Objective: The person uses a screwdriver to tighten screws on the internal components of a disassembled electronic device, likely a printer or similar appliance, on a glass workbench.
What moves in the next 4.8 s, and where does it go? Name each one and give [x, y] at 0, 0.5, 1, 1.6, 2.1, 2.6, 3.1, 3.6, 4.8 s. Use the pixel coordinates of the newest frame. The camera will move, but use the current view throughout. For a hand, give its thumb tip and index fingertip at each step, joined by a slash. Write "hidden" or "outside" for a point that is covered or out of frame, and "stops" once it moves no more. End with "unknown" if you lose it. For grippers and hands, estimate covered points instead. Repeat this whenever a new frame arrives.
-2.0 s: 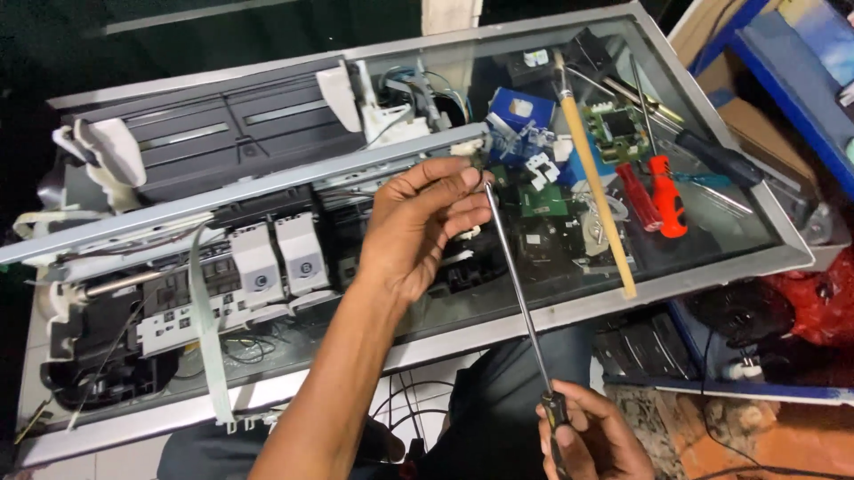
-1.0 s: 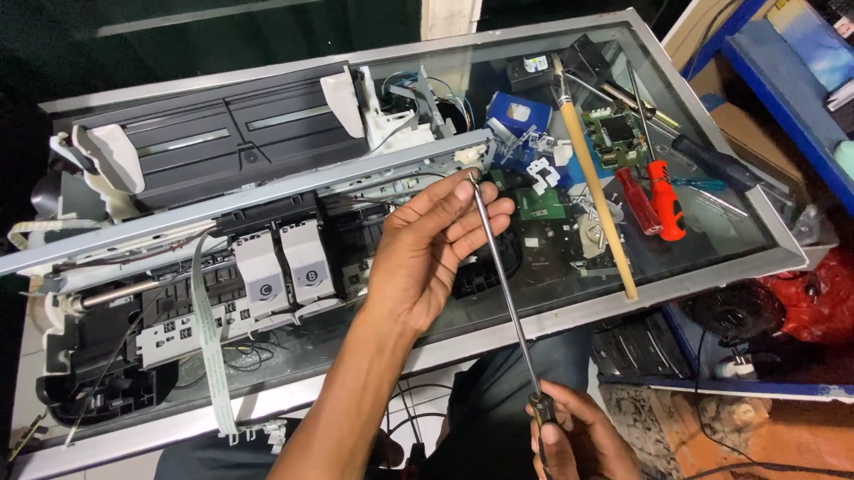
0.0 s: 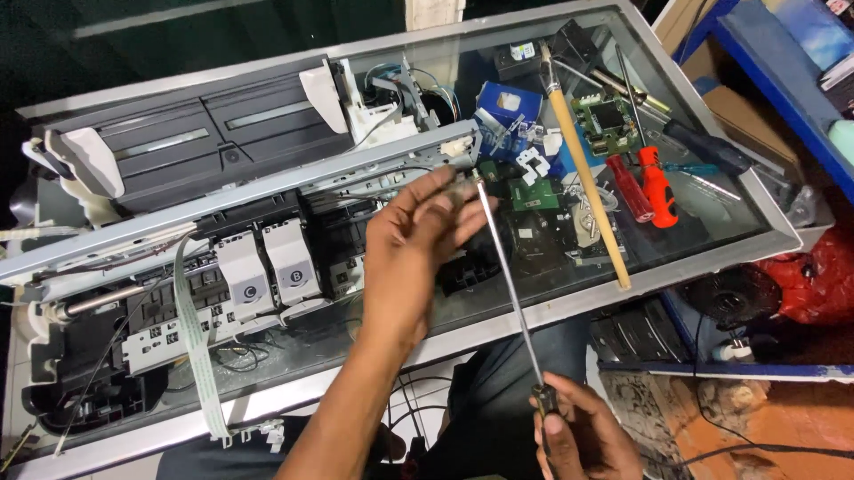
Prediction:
long black-handled screwdriver: [523, 328] [517, 310] [511, 295] [512, 296] [511, 294] [513, 294] [513, 294] [514, 293] [528, 291]
small silver screw: [475, 173] [474, 166] [471, 155] [467, 156] [466, 156] [467, 153] [466, 152] [467, 150] hidden
left hand: [446, 203]/[456, 173] [396, 160]/[438, 106] [405, 152]/[443, 116] [417, 146]/[445, 116] [409, 153]/[444, 118] [408, 153]/[446, 117] [407, 155]/[446, 117] [406, 156]/[446, 117] [415, 151]/[449, 119]
right hand: [549, 414]/[549, 379] [543, 383]/[535, 354] [537, 371]/[532, 336] [536, 368]/[529, 331] [536, 367]/[528, 330] [539, 365]/[529, 329] [541, 364]/[528, 330] [544, 365]/[535, 330] [549, 354]/[547, 313]

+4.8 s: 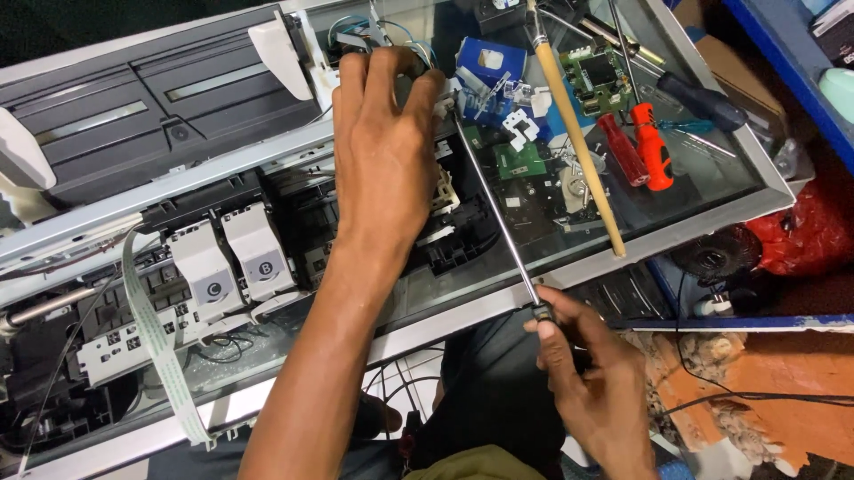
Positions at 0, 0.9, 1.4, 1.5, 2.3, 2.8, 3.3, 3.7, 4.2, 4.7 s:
long black-handled screwdriver: [520, 264] [515, 257] [530, 279] [535, 283] [543, 273] [538, 264] [530, 277] [519, 277] stops
left hand: [391, 116]/[427, 76] [394, 115]/[425, 78] [393, 133]/[422, 42] [528, 179]/[529, 117] [392, 122]/[447, 46] [402, 141]/[438, 71] [397, 141]/[439, 73] [392, 139]/[440, 70] [409, 162]/[443, 72] [396, 138]/[446, 72]
right hand: [544, 329]/[541, 286] [528, 332]/[538, 299] [552, 324]/[512, 289] [559, 326]/[531, 274] [565, 339]/[573, 290] [591, 322]/[564, 287] [546, 338]/[560, 302] [560, 329]/[516, 308] [539, 334]/[542, 291] [529, 346]/[537, 301]

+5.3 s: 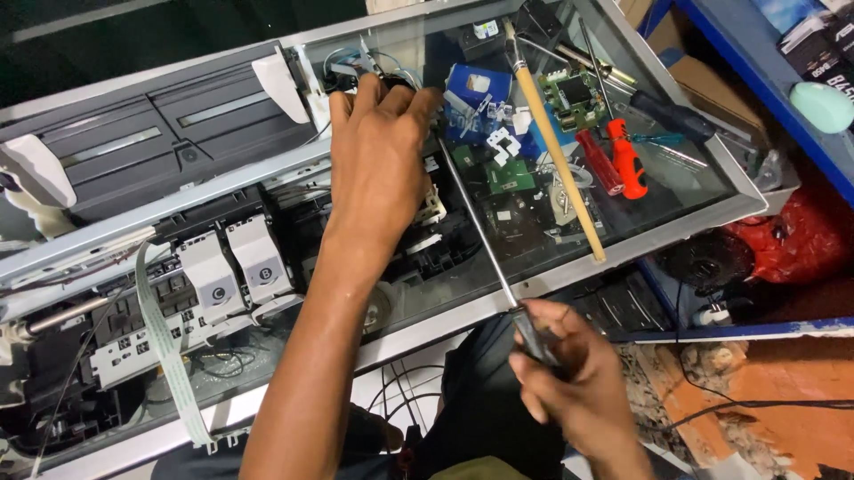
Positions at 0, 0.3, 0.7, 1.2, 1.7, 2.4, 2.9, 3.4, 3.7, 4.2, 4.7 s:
left hand: [392, 168]/[426, 92] [386, 160]/[427, 93] [383, 160]/[427, 96] [385, 175]/[424, 102] [399, 171]/[427, 94] [405, 181]/[425, 105] [400, 169]/[426, 99] [410, 178]/[427, 98] [409, 176]/[427, 99] [407, 177]/[425, 99] [422, 176]/[427, 98]
right hand: [512, 362]/[517, 312] [522, 335]/[528, 294] [537, 330]/[522, 302] [502, 348]/[503, 317] [520, 355]/[505, 315] [537, 329]/[490, 325] [525, 345]/[525, 291] [533, 328]/[551, 303] [538, 334]/[539, 314] [536, 324]/[537, 297] [517, 309]/[509, 295]

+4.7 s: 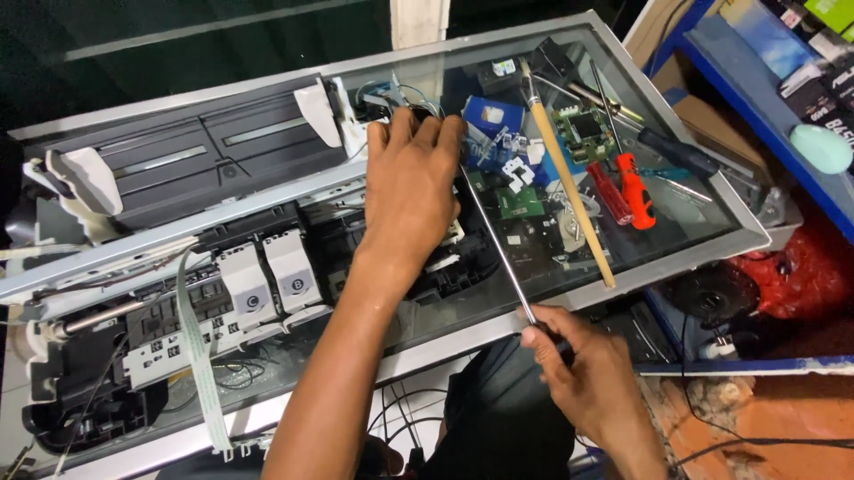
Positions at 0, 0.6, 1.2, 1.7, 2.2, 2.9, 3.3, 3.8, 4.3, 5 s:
long black-handled screwdriver: [520, 293] [516, 299] [515, 299] [514, 299] [516, 293] [524, 291] [545, 311] [588, 334] [597, 347] [617, 351]
small silver screw: hidden hidden hidden hidden hidden hidden [486, 187] [536, 209] hidden hidden
left hand: [441, 199]/[450, 129] [424, 181]/[452, 131] [425, 182]/[450, 130] [426, 183]/[449, 132] [428, 188]/[451, 135] [427, 192]/[451, 131] [421, 193]/[455, 121] [453, 179]/[509, 137] [516, 239]/[551, 223] [510, 221]/[533, 222]
right hand: [528, 329]/[519, 317] [522, 317]/[513, 324] [517, 315]/[509, 319] [516, 314]/[507, 317] [520, 310]/[516, 317] [522, 307]/[534, 308] [551, 345]/[564, 345] [592, 360]/[601, 360] [600, 370]/[608, 375] [615, 376]/[624, 371]

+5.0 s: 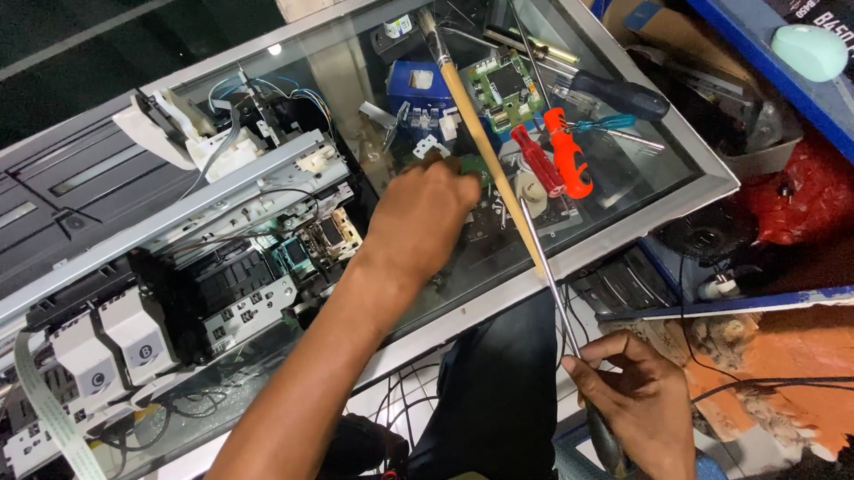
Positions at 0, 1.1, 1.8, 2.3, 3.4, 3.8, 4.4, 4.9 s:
long black-handled screwdriver: [570, 336] [574, 309] [566, 313] [549, 314] [552, 314] [549, 315] [543, 313] [550, 315]
left hand: [429, 210]/[455, 208] [448, 172]/[472, 155] [457, 169]/[475, 162] [455, 175]/[470, 169] [455, 215]/[488, 198] [451, 226]/[468, 200] [475, 207]/[476, 205] [490, 222]/[494, 211]
right hand: [568, 364]/[578, 358] [570, 340]/[550, 333] [565, 349]/[538, 335] [546, 350]/[522, 333] [546, 348]/[524, 330] [542, 348]/[522, 328] [535, 346]/[517, 329] [542, 350]/[523, 332]

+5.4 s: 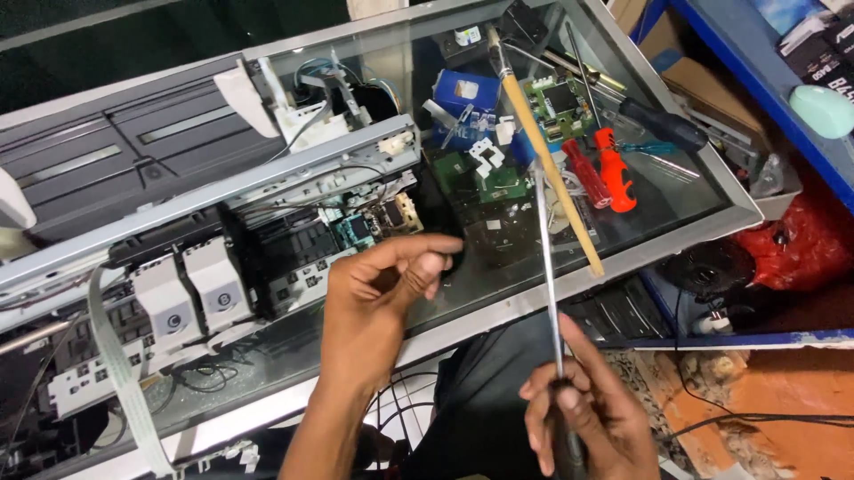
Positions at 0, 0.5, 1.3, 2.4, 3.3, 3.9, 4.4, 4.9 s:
long black-handled screwdriver: [555, 336] [499, 354] [492, 352] [487, 355] [497, 338] [481, 305] [477, 297] [478, 295]
small silver screw: [444, 260] [400, 227] [398, 212] [396, 229] [427, 183] [421, 163] [414, 155] [413, 151]
left hand: [439, 258]/[454, 247] [399, 238]/[402, 214] [387, 224]/[393, 209] [392, 238]/[402, 220] [455, 259]/[463, 234] [360, 149]/[396, 106] [381, 145]/[398, 114] [376, 147]/[394, 114]
right hand: [563, 392]/[563, 316] [531, 449]/[527, 390] [526, 435]/[521, 388] [524, 430]/[518, 386] [527, 436]/[521, 374] [512, 386]/[505, 330] [506, 373]/[499, 318] [507, 370]/[499, 316]

